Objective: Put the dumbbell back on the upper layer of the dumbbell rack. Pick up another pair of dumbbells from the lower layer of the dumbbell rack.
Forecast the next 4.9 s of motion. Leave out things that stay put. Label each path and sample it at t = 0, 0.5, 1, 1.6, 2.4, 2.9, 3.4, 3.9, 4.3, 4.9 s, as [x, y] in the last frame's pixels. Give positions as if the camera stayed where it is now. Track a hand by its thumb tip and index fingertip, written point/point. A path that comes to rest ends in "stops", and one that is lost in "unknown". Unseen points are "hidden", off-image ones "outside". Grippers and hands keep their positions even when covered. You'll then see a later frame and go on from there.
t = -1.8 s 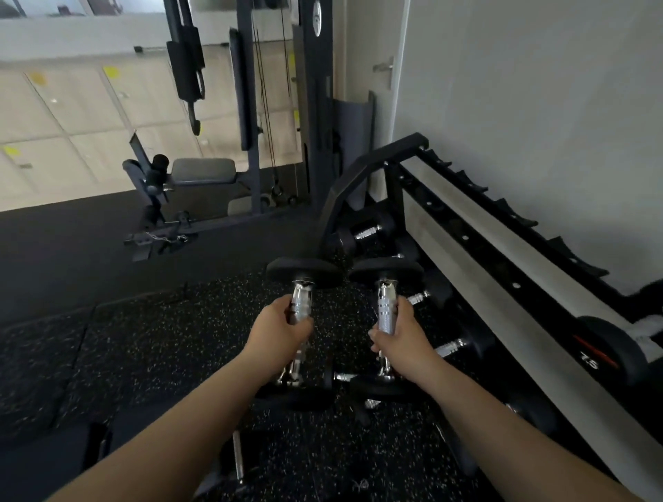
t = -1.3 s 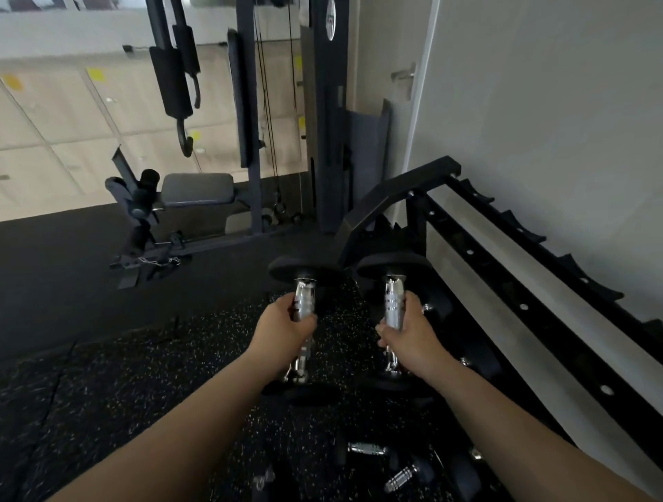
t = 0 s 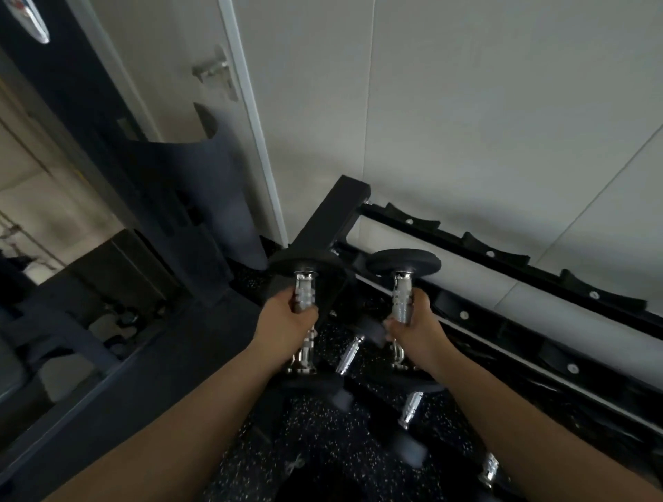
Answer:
small black 2.5 dumbbell: [304, 322] [362, 247] [394, 236] stops
small black 2.5 dumbbell: [401, 319] [440, 276] [476, 274] [482, 278] [487, 278] stops
left hand: [313, 308]/[315, 302] [372, 241]/[375, 237] [404, 229]/[409, 223] [409, 233]/[410, 230] [408, 235]/[402, 222] [404, 229]/[405, 218] [415, 304]/[421, 283] outside/[496, 474] outside outside
right hand: [386, 318]/[401, 289] [424, 273]/[448, 254] [464, 268]/[489, 256] [469, 272]/[492, 261] [473, 274]/[497, 263] [485, 282]/[512, 271] [491, 357]/[527, 342] outside outside outside

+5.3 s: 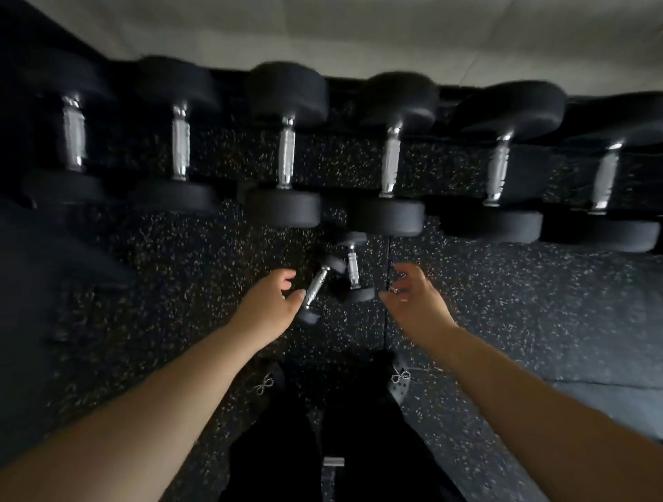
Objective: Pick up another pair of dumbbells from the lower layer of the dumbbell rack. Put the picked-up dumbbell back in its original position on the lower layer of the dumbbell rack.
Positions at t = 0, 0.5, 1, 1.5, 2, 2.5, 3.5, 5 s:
thicker black dumbbell with chrome handle: [316, 287] [316, 287] [315, 286] [313, 286] [305, 295] [282, 320] [234, 76] outside
thicker black dumbbell with chrome handle: [353, 268] [353, 268] [353, 268] [353, 268] [353, 282] [367, 314] [430, 77] outside
left hand: [303, 288]/[296, 269] [310, 290]/[305, 277] [321, 290]/[318, 268] [320, 286]/[318, 268] [312, 293]/[312, 275] [292, 315]/[292, 289] [256, 58]/[238, 0] outside
right hand: [382, 288]/[393, 262] [353, 281]/[363, 264] [350, 280]/[353, 258] [343, 272]/[350, 251] [345, 285]/[349, 264] [355, 317]/[361, 283] [401, 75]/[441, 6] outside

